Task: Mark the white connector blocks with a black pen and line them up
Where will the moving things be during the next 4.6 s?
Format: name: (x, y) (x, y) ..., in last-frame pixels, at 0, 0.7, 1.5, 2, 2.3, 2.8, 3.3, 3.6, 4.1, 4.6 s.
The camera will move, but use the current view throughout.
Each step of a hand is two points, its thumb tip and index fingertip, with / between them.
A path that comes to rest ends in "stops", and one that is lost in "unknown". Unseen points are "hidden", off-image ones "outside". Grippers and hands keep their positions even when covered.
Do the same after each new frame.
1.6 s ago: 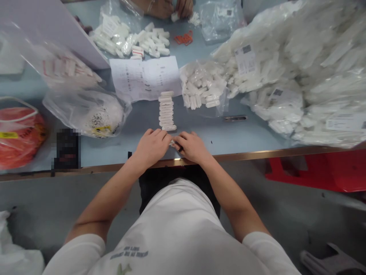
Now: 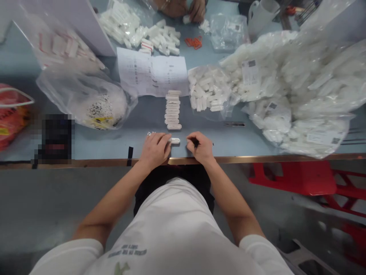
black pen-like tool: (194, 142) (195, 140) (188, 141) (186, 138) (187, 135) (188, 135) (187, 135) (186, 136) (162, 131) (159, 133)
left hand: (170, 143)/(171, 136) (169, 146)/(176, 141) (172, 145)/(172, 136) (172, 146)/(173, 136) (172, 145)/(172, 136) (172, 145)/(172, 136) (172, 145)/(172, 136) (172, 145)/(173, 136) (171, 149)/(174, 146) (172, 149)/(175, 146)
right hand: (189, 141)/(186, 140) (189, 135)/(185, 133) (179, 140)/(178, 139) (179, 141)/(177, 141) (179, 138)/(179, 138) (179, 138)/(179, 139) (179, 138)/(179, 139) (179, 139)/(179, 140) (164, 129)/(160, 131) (160, 131)/(159, 131)

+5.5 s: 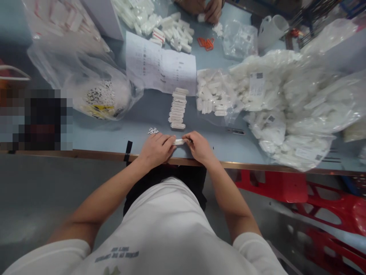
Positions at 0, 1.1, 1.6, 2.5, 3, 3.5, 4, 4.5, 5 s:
black pen-like tool: (187, 140) (189, 137) (183, 130) (165, 127) (187, 141) (184, 142) (184, 140) (191, 142) (212, 135)
right hand: (186, 140)/(182, 141) (182, 139)/(183, 141) (177, 130)/(175, 131) (168, 127)/(164, 126) (188, 143)/(183, 142) (186, 143)/(182, 143) (185, 140)/(181, 140) (187, 146)/(181, 140) (208, 133)/(199, 131)

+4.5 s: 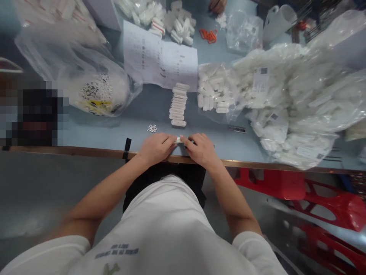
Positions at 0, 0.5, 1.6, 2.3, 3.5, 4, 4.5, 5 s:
black pen-like tool: (191, 140) (213, 133) (200, 136) (198, 136) stops
right hand: (187, 144)/(181, 138) (209, 130)/(199, 129) (191, 134)/(191, 137) (187, 135)/(189, 137) (189, 135)/(188, 138) (188, 135)/(187, 138) stops

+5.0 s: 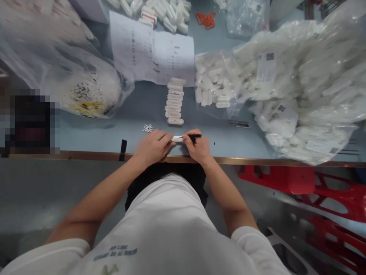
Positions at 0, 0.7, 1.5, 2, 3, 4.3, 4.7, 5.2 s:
black pen-like tool: (194, 136) (193, 135) (192, 135) (192, 136) (190, 136) (188, 136) (189, 136) (185, 136)
right hand: (183, 135)/(183, 137) (182, 134)/(182, 136) (180, 135)/(181, 136) (181, 135)/(182, 136) (180, 135)/(180, 136) (178, 135)/(177, 137) stops

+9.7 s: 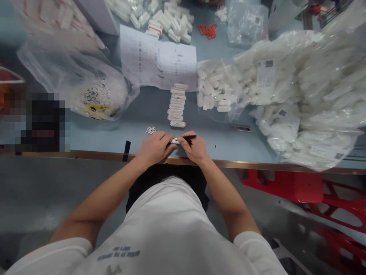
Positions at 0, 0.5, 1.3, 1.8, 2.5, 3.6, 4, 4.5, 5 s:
black pen-like tool: (189, 137) (186, 140) (187, 139) (187, 138) (184, 138) (150, 130) (152, 128) (188, 132) (193, 137)
right hand: (178, 138)/(178, 139) (175, 139)/(176, 142) (176, 138)/(177, 140) (177, 138)/(178, 139) (174, 138)/(176, 140) (153, 130)/(153, 130) (155, 125)/(153, 126) (184, 133)/(179, 131) (193, 140)/(188, 136)

